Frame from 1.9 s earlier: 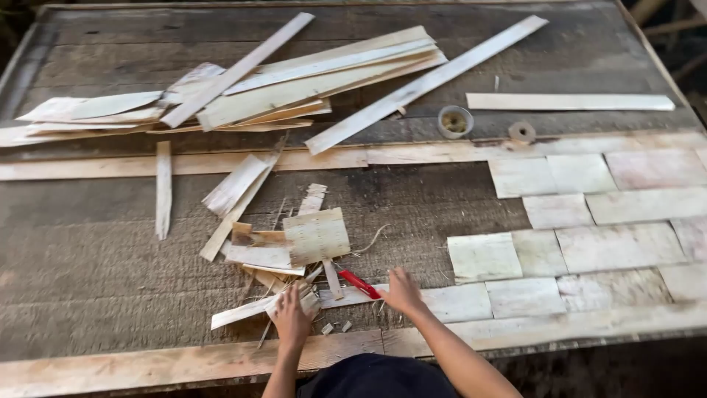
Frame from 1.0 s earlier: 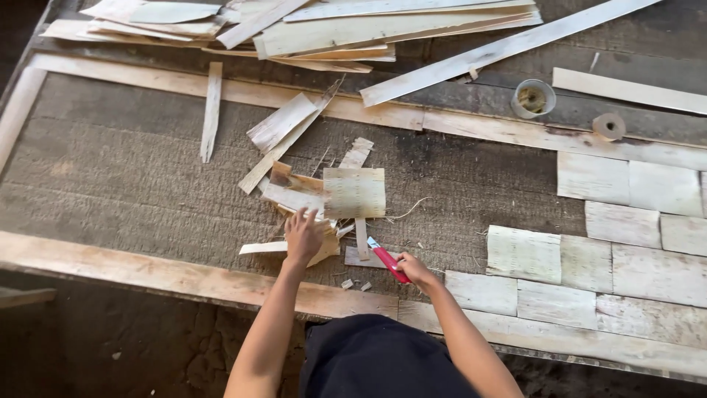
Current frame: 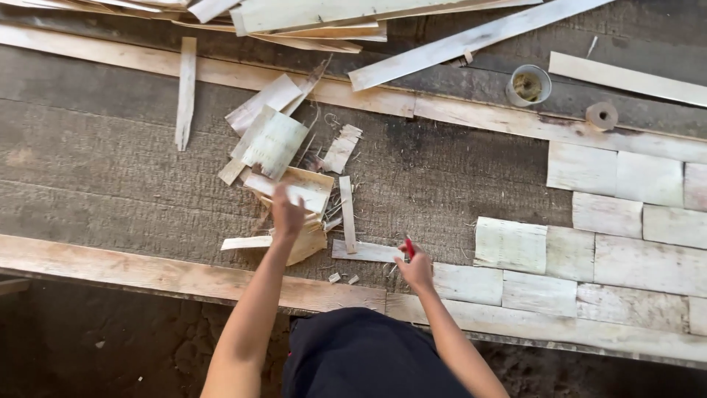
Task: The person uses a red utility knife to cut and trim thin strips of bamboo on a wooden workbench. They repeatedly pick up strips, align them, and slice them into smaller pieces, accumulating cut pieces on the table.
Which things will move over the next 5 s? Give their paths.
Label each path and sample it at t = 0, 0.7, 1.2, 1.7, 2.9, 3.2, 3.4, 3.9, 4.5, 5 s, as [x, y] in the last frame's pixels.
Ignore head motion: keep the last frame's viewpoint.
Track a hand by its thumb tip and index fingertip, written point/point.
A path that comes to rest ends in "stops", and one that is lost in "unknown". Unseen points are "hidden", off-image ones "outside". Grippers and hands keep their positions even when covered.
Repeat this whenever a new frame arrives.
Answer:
red utility knife: [410, 249] [393, 249] [432, 231] [395, 241] [371, 255] [332, 246] [282, 243] [368, 231] [283, 207] [371, 171]
short wide bamboo strip: [368, 252] [374, 256] [430, 220] [399, 230] [377, 239] [340, 234] [290, 226] [374, 222] [275, 189] [374, 158]
short narrow bamboo strip: [348, 213] [354, 199] [317, 193] [339, 249] [251, 231] [224, 221] [209, 223] [202, 212] [212, 215] [211, 214]
square pale bamboo sheet: [271, 143] [238, 103] stops
tan ridged bamboo offcut: [306, 243] [306, 243] [306, 243] [289, 223] [237, 195] stops
white and brown bamboo offcuts: [295, 191] [242, 148] stops
left hand: [302, 196]/[291, 179] [356, 226]/[352, 214] [328, 226]/[318, 220] [316, 257]/[317, 247] [242, 247]/[232, 252] [226, 247]/[211, 252] [219, 248]/[203, 254] [207, 238]/[192, 242] [216, 246]/[202, 240] [212, 242]/[202, 245]
right hand: [394, 259]/[398, 249] [386, 266]/[395, 267] [418, 245]/[431, 228] [388, 253]/[398, 237] [360, 263]/[378, 250] [326, 257]/[337, 242] [275, 254]/[284, 241] [357, 240]/[372, 229] [279, 220]/[280, 209] [362, 183]/[370, 174]

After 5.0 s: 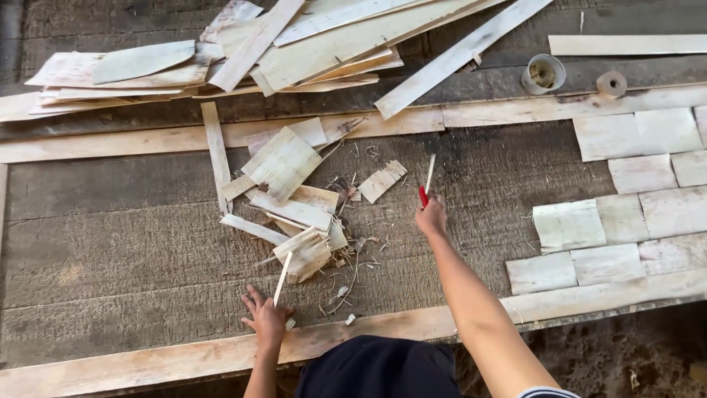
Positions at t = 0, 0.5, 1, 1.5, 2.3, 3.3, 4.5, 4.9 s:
red utility knife: [423, 196] [333, 197] [391, 182] [332, 188] [357, 219] [430, 232] [373, 284] [428, 284]
short wide bamboo strip: [428, 185] [333, 185] [396, 170] [328, 173] [353, 200] [438, 220] [364, 278] [416, 272]
short narrow bamboo strip: [282, 280] [281, 280] [281, 281] [279, 282] [278, 280] [278, 279] [275, 278] [267, 281]
small ragged bamboo offcut: [382, 181] [327, 181] [321, 189] stops
left hand: [292, 308]/[284, 314] [291, 309]/[287, 313] [290, 307]/[284, 313] [291, 308]/[283, 312] [291, 307]/[283, 312] [291, 306]/[281, 312] [292, 307]/[285, 313] [273, 295]/[280, 308]
right hand: [419, 209]/[422, 199] [341, 207]/[336, 198] [387, 193]/[392, 186] [332, 197]/[332, 192] [352, 224]/[349, 216] [425, 243]/[431, 230] [368, 300]/[372, 294] [414, 293]/[423, 294]

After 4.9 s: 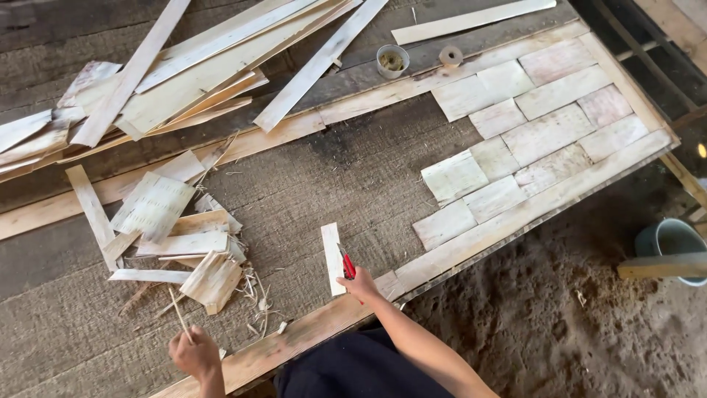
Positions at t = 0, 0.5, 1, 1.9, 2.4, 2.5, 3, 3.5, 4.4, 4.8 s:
red utility knife: [348, 265] [399, 226] [410, 203] [356, 229] [300, 281] [297, 285] [257, 313] [174, 324] hidden hidden
short wide bamboo strip: [334, 259] [373, 217] [383, 193] [327, 229] [273, 285] [271, 294] [253, 323] [156, 332] [47, 299] [37, 299]
short narrow bamboo strip: [181, 315] [328, 233] [359, 202] [303, 245] [254, 288] [249, 293] [233, 330] [158, 323] [41, 306] [33, 305]
stack of bamboo sheets: [27, 144] [27, 144] [27, 144] [27, 144] [27, 144] [27, 144] [27, 144] [27, 144] outside outside
left hand: [191, 327]/[203, 338] [345, 246]/[349, 249] [386, 212]/[380, 209] [314, 247]/[323, 245] [275, 287]/[276, 290] [271, 294]/[266, 305] [253, 319]/[257, 317] [181, 323]/[181, 312] [45, 313]/[25, 292] [33, 308]/[21, 293]
right hand: [336, 278]/[347, 277] [385, 233]/[388, 233] [395, 212]/[397, 210] [346, 241]/[347, 239] [289, 290]/[289, 286] [295, 288]/[288, 292] [255, 317]/[250, 309] [163, 325]/[168, 318] [10, 180]/outside [9, 175]/outside

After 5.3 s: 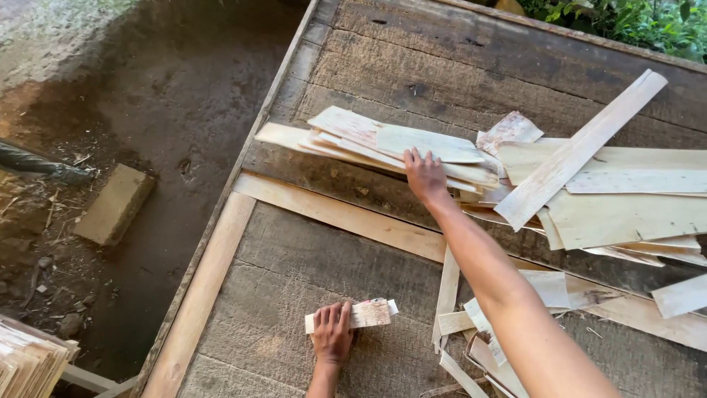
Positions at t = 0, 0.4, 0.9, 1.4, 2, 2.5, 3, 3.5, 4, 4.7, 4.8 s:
short wide bamboo strip: [353, 315] [352, 310] [350, 307] outside outside outside outside outside outside outside outside
short narrow bamboo strip: [348, 316] [347, 312] [345, 308] outside outside outside outside outside outside outside outside
stack of bamboo sheets: [387, 150] [338, 128] [481, 291] outside outside outside outside outside stops
left hand: [347, 316]/[349, 300] [346, 314]/[346, 297] [345, 317]/[347, 299] outside outside outside outside outside outside outside outside
right hand: [415, 164]/[409, 150] [410, 148]/[393, 135] outside/[608, 372] outside outside outside outside outside outside outside outside

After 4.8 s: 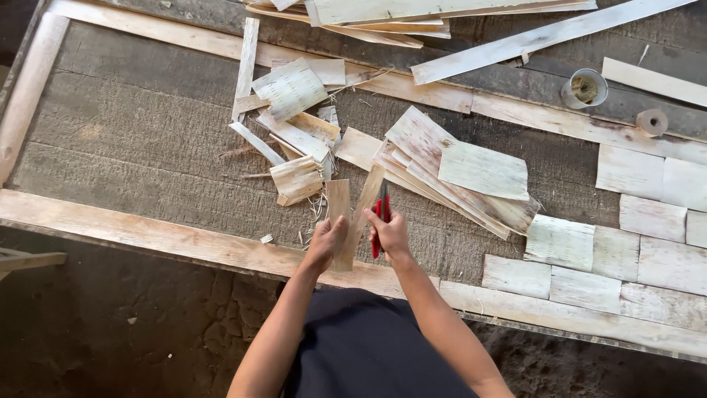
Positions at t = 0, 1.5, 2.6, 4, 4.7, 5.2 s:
red utility knife: [381, 219] [373, 234] [313, 192] [343, 214] [339, 225] [331, 219]
short wide bamboo strip: [339, 224] [353, 227] [313, 197] [339, 216] [343, 222] [329, 216]
short narrow bamboo strip: [363, 207] [341, 201] [161, 221] [213, 205] [263, 220] [263, 216]
tan ridged bamboo offcut: [297, 179] [297, 179] [291, 178] [227, 159] stops
left hand: [343, 217]/[346, 224] [359, 219]/[358, 228] [178, 224]/[185, 221] [221, 222]/[230, 216] [259, 251]/[257, 242] [259, 241]/[258, 239]
right hand: [366, 212]/[369, 215] [359, 235]/[364, 233] [309, 198]/[311, 200] [333, 218]/[337, 226] [335, 228]/[340, 226] [323, 220]/[327, 225]

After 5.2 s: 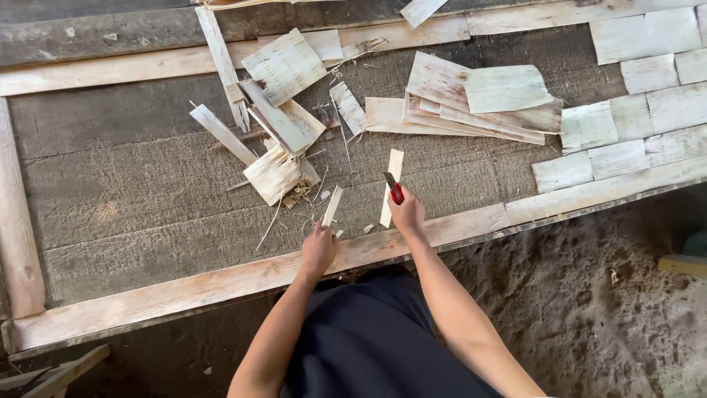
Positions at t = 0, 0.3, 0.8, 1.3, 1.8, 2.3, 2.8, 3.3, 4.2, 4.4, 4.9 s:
red utility knife: [394, 190] [394, 191] [339, 198] [371, 173] [376, 154] [373, 160] [356, 138] [352, 88] [311, 119] [300, 143] [352, 193]
short wide bamboo strip: [391, 188] [393, 191] [341, 197] [370, 176] [377, 153] [374, 156] [354, 136] [357, 90] [303, 110] [300, 145] [334, 192]
short narrow bamboo strip: [328, 216] [310, 214] [241, 224] [220, 230] [221, 213] [219, 211] [212, 214] [201, 221] [216, 203] [217, 203] [276, 193]
tan ridged bamboo offcut: [273, 175] [273, 175] [273, 175] [273, 175] [273, 175] [273, 175] [273, 175] [273, 175] [248, 179] stops
small ragged bamboo offcut: [348, 107] [348, 107] [348, 107] [348, 107] [348, 107] [348, 107] [348, 107] [348, 107] [302, 120] hidden hidden
white tapered bamboo strip: [223, 134] [223, 134] [223, 134] [223, 134] [223, 134] [223, 134] [223, 134] [223, 134] [206, 133] stops
white and brown bamboo offcuts: [284, 122] [284, 122] [284, 122] [284, 122] [284, 122] [284, 122] [284, 122] [284, 122] [259, 135] [260, 134] [260, 128]
left hand: [337, 239]/[334, 239] [325, 239]/[319, 241] [263, 234]/[265, 235] [246, 238]/[250, 240] [245, 223]/[249, 225] [245, 221]/[250, 223] [240, 222]/[244, 224] [228, 226]/[234, 228] [242, 213]/[246, 216] [242, 212]/[248, 215] [287, 213]/[292, 196]
right hand: [388, 194]/[392, 197] [389, 195]/[393, 198] [334, 203]/[335, 204] [367, 181]/[368, 183] [376, 164]/[377, 163] [373, 169]/[372, 167] [353, 144]/[354, 143] [352, 96]/[356, 88] [305, 117]/[305, 117] [299, 147]/[298, 143] [342, 196]/[344, 191]

